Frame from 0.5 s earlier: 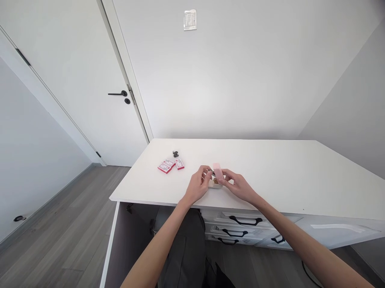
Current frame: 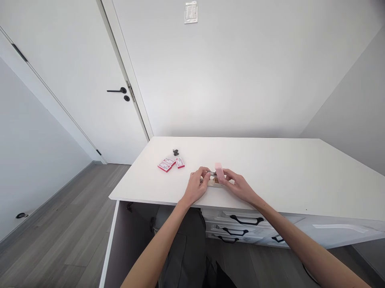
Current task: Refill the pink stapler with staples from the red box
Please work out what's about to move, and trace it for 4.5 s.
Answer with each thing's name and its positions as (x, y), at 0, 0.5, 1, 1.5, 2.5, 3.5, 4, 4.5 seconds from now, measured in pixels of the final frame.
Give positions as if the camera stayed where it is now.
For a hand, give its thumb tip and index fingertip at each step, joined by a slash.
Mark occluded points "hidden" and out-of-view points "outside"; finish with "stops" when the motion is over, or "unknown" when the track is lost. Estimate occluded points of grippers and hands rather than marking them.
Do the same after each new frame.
pink stapler: (218, 175) (222, 176) (227, 178) (231, 179) (233, 174) stops
red and white staple box: (180, 162) (180, 162) (180, 162) (180, 162) (186, 165) (200, 178) (202, 181) (203, 177)
left hand: (210, 174)/(211, 174) (214, 179)/(214, 178) (213, 181)/(213, 177) (202, 170)/(205, 168) (185, 171)/(184, 162) (197, 183)/(194, 170) (199, 186)/(198, 173) (194, 183)/(197, 173)
right hand: (220, 178)/(217, 174) (225, 179)/(221, 179) (238, 179)/(236, 175) (246, 182)/(246, 177) (255, 175)/(258, 169) (214, 188)/(213, 187) (213, 189)/(209, 184) (215, 186)/(209, 178)

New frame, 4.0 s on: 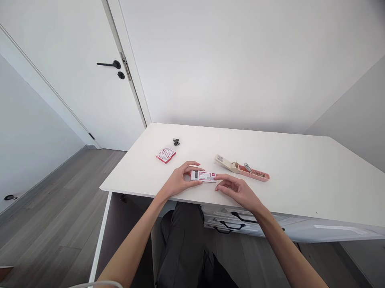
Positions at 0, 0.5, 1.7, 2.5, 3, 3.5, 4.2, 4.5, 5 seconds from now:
red and white staple box: (205, 176) (206, 172) (204, 171) (204, 175) (183, 166) (181, 165) (175, 161) stops
left hand: (202, 182)/(200, 167) (196, 178)/(200, 167) (199, 176)/(197, 169) (203, 183)/(200, 172) (180, 160)/(178, 157) (184, 166)/(183, 163) (190, 172)/(192, 166) stops
right hand: (218, 187)/(213, 179) (221, 183)/(214, 173) (220, 185)/(214, 169) (218, 191)/(213, 171) (220, 187)/(215, 169) (219, 187)/(214, 176) (217, 188)/(212, 181) (207, 186)/(204, 180) (198, 181)/(200, 183)

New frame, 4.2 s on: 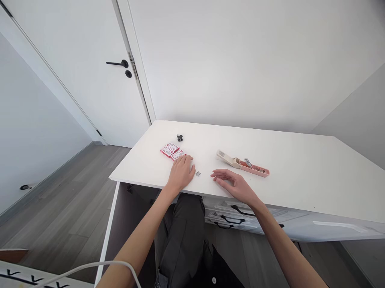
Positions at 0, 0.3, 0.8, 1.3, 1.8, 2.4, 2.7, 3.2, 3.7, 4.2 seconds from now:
strip of staples: (198, 174) (198, 174) (198, 175) (198, 175) (203, 168) (203, 169) (203, 168) (202, 168) (216, 171) (260, 169)
left hand: (192, 166)/(194, 160) (193, 166)/(194, 160) (193, 166)/(195, 161) (193, 166)/(196, 162) (201, 171)/(204, 168) (202, 171)/(201, 171) (202, 170)/(201, 171) (203, 168)/(202, 173) (202, 166)/(200, 167) (220, 167)/(225, 152)
right hand: (217, 179)/(213, 173) (207, 178)/(205, 173) (199, 173)/(201, 176) (199, 175)/(200, 176) (204, 168)/(203, 170) (205, 168)/(203, 171) (206, 167)/(205, 171) (203, 173)/(202, 169) (215, 172)/(215, 171) (261, 172)/(258, 168)

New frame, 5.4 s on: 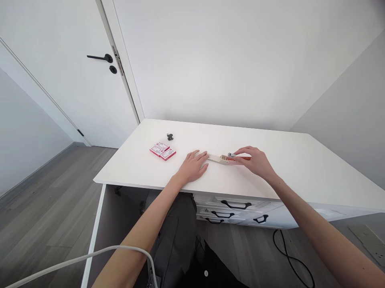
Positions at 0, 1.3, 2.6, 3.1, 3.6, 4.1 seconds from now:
pink stapler: (229, 160) (229, 160) (214, 157) (229, 161) stops
red and white staple box: (168, 154) (168, 154) (168, 154) (168, 154) (175, 154) (212, 166)
left hand: (208, 165)/(211, 157) (207, 166)/(211, 158) (205, 166)/(207, 157) (194, 161)/(197, 151) (178, 160)/(177, 152) (214, 175)/(214, 163)
right hand: (235, 156)/(235, 156) (241, 157)/(241, 155) (212, 157)/(212, 155) (230, 168)/(235, 163) (232, 177)/(233, 163) (232, 177)/(231, 166)

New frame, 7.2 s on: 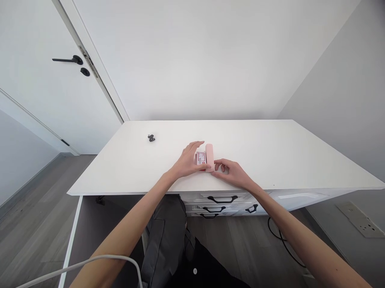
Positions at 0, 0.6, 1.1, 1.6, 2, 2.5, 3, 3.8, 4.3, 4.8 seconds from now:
pink stapler: (209, 158) (209, 158) (209, 158) (209, 158) (209, 158) (209, 158) (209, 158) (209, 158) (214, 159) (243, 155)
red and white staple box: (200, 168) (200, 168) (200, 168) (200, 168) (200, 168) (200, 168) (200, 168) (200, 168) (206, 171) (235, 166)
pair of red and white staple boxes: (201, 158) (201, 159) (202, 160) (202, 160) (202, 160) (202, 160) (202, 160) (202, 160) (206, 162) (235, 158)
black binder clips: (151, 138) (151, 138) (153, 137) (171, 140) (192, 149) (201, 150) (200, 152) (200, 152) (202, 153) (227, 150)
left hand: (209, 164)/(205, 143) (202, 156)/(198, 149) (162, 145)/(155, 134) (166, 152)/(171, 135) (184, 156)/(191, 139) (191, 157)/(201, 143) (175, 153)/(178, 143) (147, 165)/(149, 156) stops
right hand: (214, 171)/(212, 165) (213, 172)/(212, 165) (214, 172)/(212, 165) (213, 172)/(212, 165) (213, 172)/(212, 165) (214, 172)/(212, 164) (213, 172)/(212, 165) (170, 170)/(174, 159) (179, 156)/(189, 148) (209, 152)/(212, 146)

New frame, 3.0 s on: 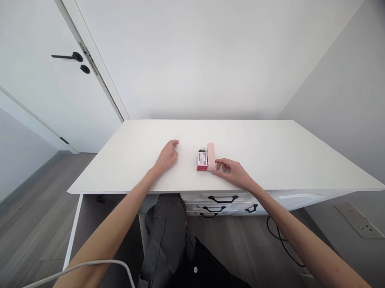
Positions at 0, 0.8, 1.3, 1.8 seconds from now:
pink stapler: (211, 157) (211, 157) (215, 159) (244, 155)
red and white staple box: (202, 169) (202, 169) (208, 170) (237, 165)
pair of red and white staple boxes: (202, 159) (202, 159) (207, 161) (236, 158)
black binder clips: (202, 150) (202, 150) (203, 153) (228, 150)
left hand: (175, 152)/(179, 142) (147, 163)/(149, 155) stops
right hand: (214, 171)/(213, 164) (171, 169)/(175, 158) (180, 155)/(189, 147) (210, 152)/(213, 145)

